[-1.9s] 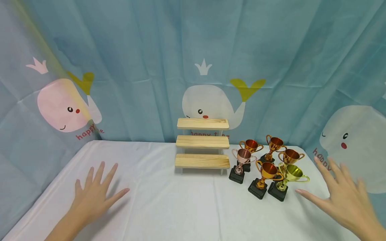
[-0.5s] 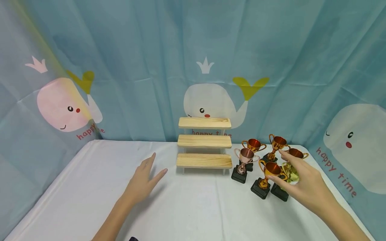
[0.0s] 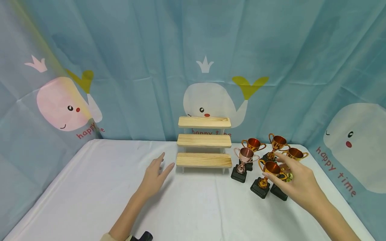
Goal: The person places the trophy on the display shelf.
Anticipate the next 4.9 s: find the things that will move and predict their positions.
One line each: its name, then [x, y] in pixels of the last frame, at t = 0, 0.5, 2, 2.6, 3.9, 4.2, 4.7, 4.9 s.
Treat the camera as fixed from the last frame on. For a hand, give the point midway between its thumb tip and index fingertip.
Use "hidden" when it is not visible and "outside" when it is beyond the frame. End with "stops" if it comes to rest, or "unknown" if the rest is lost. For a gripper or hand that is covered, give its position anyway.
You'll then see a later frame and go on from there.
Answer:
orange-gold trophy with black base: [266, 179] [266, 179] [255, 179] [243, 176] [220, 142] [216, 135] [208, 122] [204, 116]
left hand: [164, 159] [170, 157] [174, 161] stops
right hand: [267, 166] [264, 167] [254, 167] [241, 163] [217, 129] [212, 121] [202, 107] [199, 101]

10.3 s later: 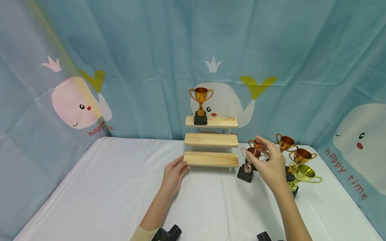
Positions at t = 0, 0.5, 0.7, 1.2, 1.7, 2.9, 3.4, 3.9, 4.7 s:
rose-silver trophy with black base: [249, 165] [249, 165] [249, 165] [248, 165] [249, 165] [251, 160] [247, 149] [242, 133] [232, 110]
right hand: [249, 145] [247, 149] [247, 151] [247, 153] [247, 152] [249, 147] [243, 135] [239, 117] [229, 95]

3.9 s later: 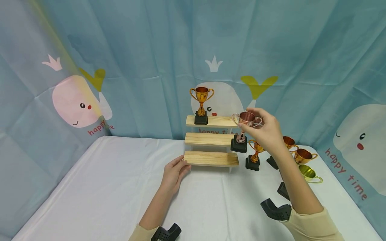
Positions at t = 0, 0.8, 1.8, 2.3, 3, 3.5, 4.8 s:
rose-silver trophy with black base: [242, 133] [232, 110] [226, 106] stops
right hand: [240, 117] [230, 95] [224, 91] [223, 91] [233, 95] [243, 108] [259, 135]

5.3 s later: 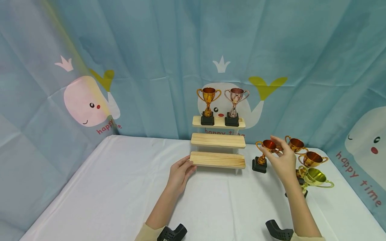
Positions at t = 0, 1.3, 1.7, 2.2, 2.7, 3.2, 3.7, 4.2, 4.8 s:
orange-gold trophy with reddish interior: [264, 156] [264, 149] [266, 143] [260, 135] [247, 131] [231, 124] [217, 124] [212, 125] [208, 125]
right hand: [264, 142] [264, 136] [267, 129] [260, 119] [245, 114] [228, 108] [213, 108] [207, 109] [202, 110]

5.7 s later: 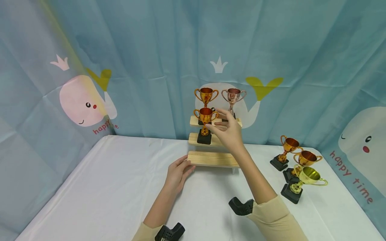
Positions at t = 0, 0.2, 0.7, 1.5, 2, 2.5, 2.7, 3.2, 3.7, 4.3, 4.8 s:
right hand: [208, 117] [212, 120] [229, 130] [257, 146] [274, 152] [286, 155] [291, 155] [308, 155] [307, 163] [304, 169] [303, 167]

